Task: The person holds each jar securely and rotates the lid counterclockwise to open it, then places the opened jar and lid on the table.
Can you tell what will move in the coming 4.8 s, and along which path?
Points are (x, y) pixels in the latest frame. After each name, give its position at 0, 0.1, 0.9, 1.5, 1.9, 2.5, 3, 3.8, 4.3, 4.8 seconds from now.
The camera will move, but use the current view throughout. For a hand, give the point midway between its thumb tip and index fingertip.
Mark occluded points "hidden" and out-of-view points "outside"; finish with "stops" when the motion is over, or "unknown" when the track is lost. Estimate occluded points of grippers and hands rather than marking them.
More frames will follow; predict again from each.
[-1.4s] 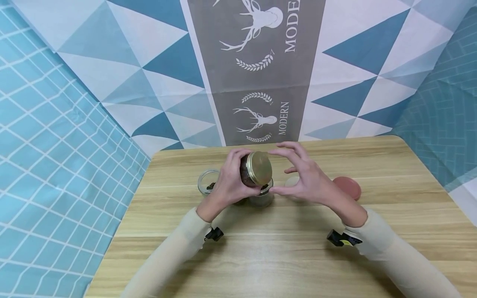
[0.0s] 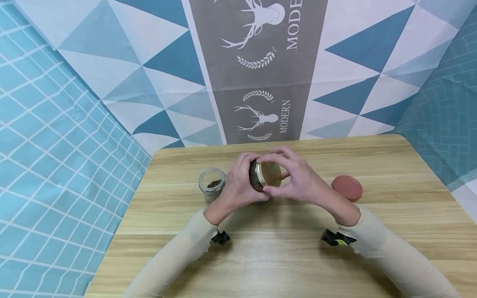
right hand: (258, 176) (258, 180) (267, 172) (270, 161) (263, 168) (260, 172) (260, 180) (264, 170) (261, 169) (260, 175)

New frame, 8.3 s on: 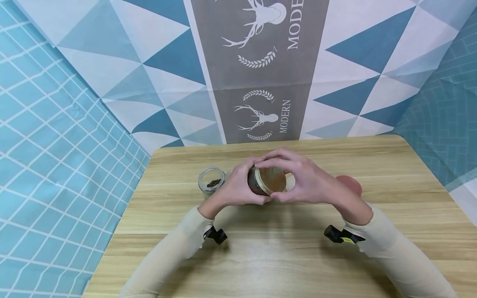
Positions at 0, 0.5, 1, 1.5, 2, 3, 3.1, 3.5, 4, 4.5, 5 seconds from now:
short clear jar of coffee beans: (256, 180) (253, 177) (254, 173) (259, 174) (258, 177) (258, 184) (257, 184) (256, 181) (241, 172) (234, 168) (228, 168)
gold metal lid: (271, 178) (266, 175) (267, 170) (273, 172) (273, 175) (273, 183) (274, 182) (282, 176) (290, 171) (291, 169) (294, 168)
left hand: (266, 181) (261, 179) (261, 174) (264, 175) (265, 178) (265, 189) (265, 189) (260, 184) (244, 175) (237, 166) (231, 169)
right hand: (260, 183) (268, 171) (269, 164) (260, 171) (260, 175) (264, 188) (265, 187) (271, 181) (280, 176) (282, 174) (284, 172)

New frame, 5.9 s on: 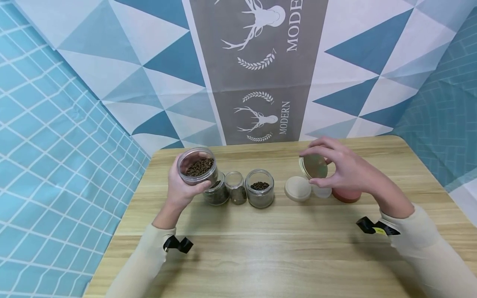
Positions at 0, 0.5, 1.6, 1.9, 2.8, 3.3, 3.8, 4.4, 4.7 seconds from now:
short clear jar of coffee beans: (198, 168) (181, 171) (157, 173) (160, 172) (163, 174) (164, 175) (165, 176) (174, 179) (180, 183)
gold metal lid: (313, 166) (325, 165) (364, 161) (370, 159) (374, 178) (374, 185) stops
left hand: (201, 166) (184, 169) (156, 171) (158, 171) (162, 172) (162, 173) (163, 175) (172, 180) (177, 187)
right hand: (303, 170) (314, 170) (356, 164) (362, 162) (367, 183) (366, 190) (364, 191) (363, 186) (361, 187)

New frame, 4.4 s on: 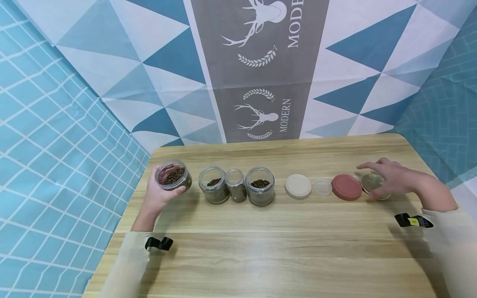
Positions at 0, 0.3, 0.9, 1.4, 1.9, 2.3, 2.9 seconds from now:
short clear jar of coffee beans: (174, 177) (180, 181) (184, 183) (186, 186) stops
left hand: (172, 177) (177, 185) (184, 187) (185, 188) stops
right hand: (364, 184) (362, 185) (358, 186) (357, 187) stops

